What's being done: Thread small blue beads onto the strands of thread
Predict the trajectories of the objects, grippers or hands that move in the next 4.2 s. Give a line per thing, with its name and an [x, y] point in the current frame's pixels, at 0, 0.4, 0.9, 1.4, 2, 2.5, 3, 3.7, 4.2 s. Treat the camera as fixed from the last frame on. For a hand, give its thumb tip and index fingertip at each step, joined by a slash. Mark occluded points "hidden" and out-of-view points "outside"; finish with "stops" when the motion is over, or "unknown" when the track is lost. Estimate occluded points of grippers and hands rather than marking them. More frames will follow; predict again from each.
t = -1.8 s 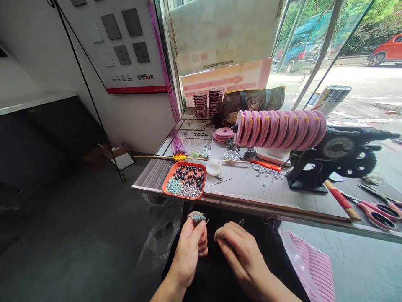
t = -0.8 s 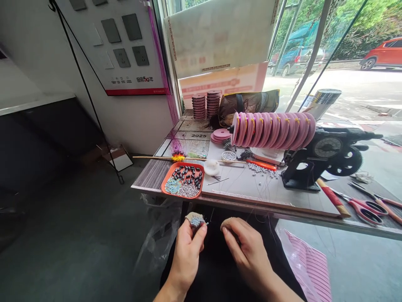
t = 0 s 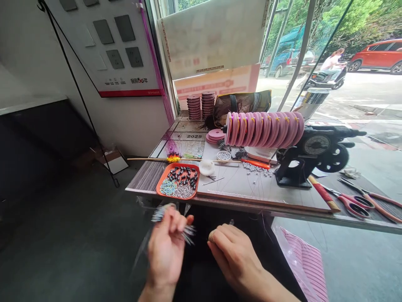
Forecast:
bundle of blue-beaded strands: [165, 218] [185, 223] [203, 233] [217, 199] [178, 235] [151, 210] [147, 209] [177, 216] [185, 223]
left hand: [170, 209]/[171, 216] [206, 227]/[206, 234] [221, 242]/[213, 243] [239, 209]/[235, 201] [195, 252]/[195, 235] [174, 217]/[171, 206] [165, 210]/[162, 203] [185, 218]/[186, 222] [195, 222]/[193, 227]
right hand: [214, 240]/[215, 254] [213, 239]/[211, 247] [275, 168]/[264, 166] [264, 216]/[244, 198] [207, 248]/[213, 256] [198, 228]/[195, 224] [220, 171]/[221, 174] [213, 175]/[212, 178] [212, 230]/[216, 241]

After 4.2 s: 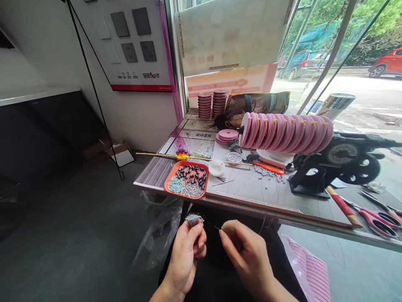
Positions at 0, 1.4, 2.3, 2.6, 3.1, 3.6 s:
bundle of blue-beaded strands: [193, 221] [193, 221] [208, 242] [207, 242] [210, 247] [201, 234]
thin strand of thread: [215, 226] [214, 219] [211, 225] [213, 226] [207, 223] hidden
left hand: [205, 221]/[202, 227] [204, 222]/[201, 228] [211, 241]/[211, 231] [211, 243]/[207, 230] [207, 243]/[208, 235] [211, 231]/[211, 227]
right hand: [222, 231]/[226, 244] [226, 225]/[222, 230] [219, 227]/[217, 234] [221, 234]/[217, 232] [221, 232]/[217, 240] [222, 234]/[218, 227]

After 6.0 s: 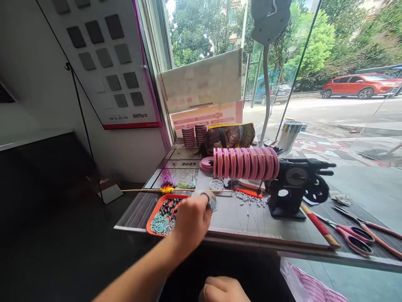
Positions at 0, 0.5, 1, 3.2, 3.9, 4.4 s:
bundle of blue-beaded strands: [210, 201] [202, 195] [193, 189] [161, 230] [183, 275] [183, 276]
left hand: [211, 205]/[214, 210] [218, 269]/[217, 284] [207, 195]/[206, 190] [173, 240]/[176, 225] [194, 276]/[190, 293] [193, 277]/[194, 282]

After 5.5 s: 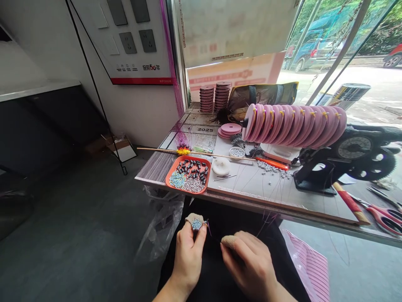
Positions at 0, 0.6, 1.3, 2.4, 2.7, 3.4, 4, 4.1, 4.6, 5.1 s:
bundle of blue-beaded strands: [197, 225] [202, 230] [200, 233] [183, 172] [184, 172] [176, 195] [181, 216] stops
thin strand of thread: [212, 234] [212, 224] hidden [205, 238] [204, 239] [217, 229] [219, 224] stops
small blue bead: hidden hidden hidden hidden hidden [195, 200] [205, 220] stops
left hand: [205, 224]/[204, 233] [207, 231]/[208, 233] [211, 229]/[209, 228] [182, 177]/[182, 179] [179, 176]/[181, 179] [195, 198]/[190, 200] [207, 221]/[196, 215] stops
right hand: [225, 242]/[223, 251] [225, 228]/[225, 239] [221, 235]/[217, 221] [220, 241]/[212, 245] [218, 243]/[210, 247] [228, 236]/[222, 238] stops

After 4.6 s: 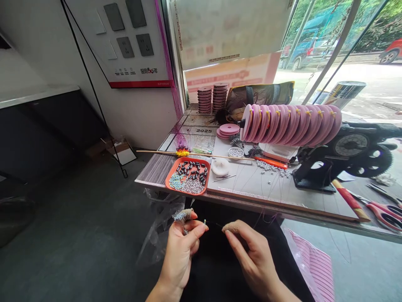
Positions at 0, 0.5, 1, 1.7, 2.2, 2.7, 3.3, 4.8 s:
bundle of blue-beaded strands: [180, 217] [180, 217] [180, 218] [179, 217] [173, 221] [179, 222] [179, 222] [178, 217]
thin strand of thread: [219, 225] [218, 225] [217, 225] [215, 226] [202, 233] [213, 227] stops
small blue bead: [205, 221] [205, 222] [205, 222] [204, 222] [196, 222] [203, 226] [204, 226] hidden
left hand: [206, 222]/[197, 215] [207, 223]/[197, 216] [206, 223]/[197, 216] [205, 222]/[196, 215] [198, 223]/[188, 217] [205, 227]/[194, 219] [205, 227]/[194, 220] [202, 216]/[201, 217]
right hand: [228, 233]/[224, 239] [228, 234]/[224, 239] [228, 234]/[224, 240] [226, 233]/[221, 238] [207, 233]/[207, 246] [219, 228]/[217, 238] [217, 230]/[217, 239] [224, 229]/[219, 229]

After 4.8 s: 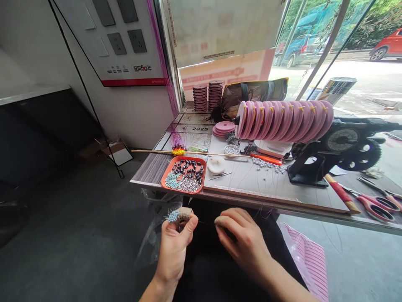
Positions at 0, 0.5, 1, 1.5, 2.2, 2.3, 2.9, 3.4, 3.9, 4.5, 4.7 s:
bundle of blue-beaded strands: [174, 217] [180, 220] [192, 221] [192, 224] [188, 223] [183, 223] [189, 218] [187, 219] [189, 233] [171, 207] [183, 217]
thin strand of thread: [209, 223] [207, 227] [206, 231] [206, 230] [204, 236] [206, 239] [206, 231] [205, 233] [209, 225] [206, 229] [202, 228]
small blue bead: hidden hidden [201, 220] [202, 223] [201, 220] [201, 219] [200, 217] [200, 219] [206, 226] hidden hidden
left hand: [198, 216]/[197, 216] [204, 220]/[200, 220] [203, 221]/[197, 238] [203, 223]/[201, 228] [197, 224]/[201, 223] [189, 217]/[194, 227] [201, 218]/[195, 228] [198, 219]/[196, 225] [206, 228]/[205, 228] [179, 204]/[178, 207] [198, 217]/[194, 226]
right hand: [220, 227]/[215, 227] [209, 232]/[209, 241] [214, 237]/[211, 244] [214, 236]/[211, 245] [209, 235]/[209, 240] [210, 239]/[215, 257] [217, 239]/[214, 245] [217, 237]/[214, 247] [218, 234]/[212, 223] [218, 239]/[216, 250] [215, 238]/[210, 246]

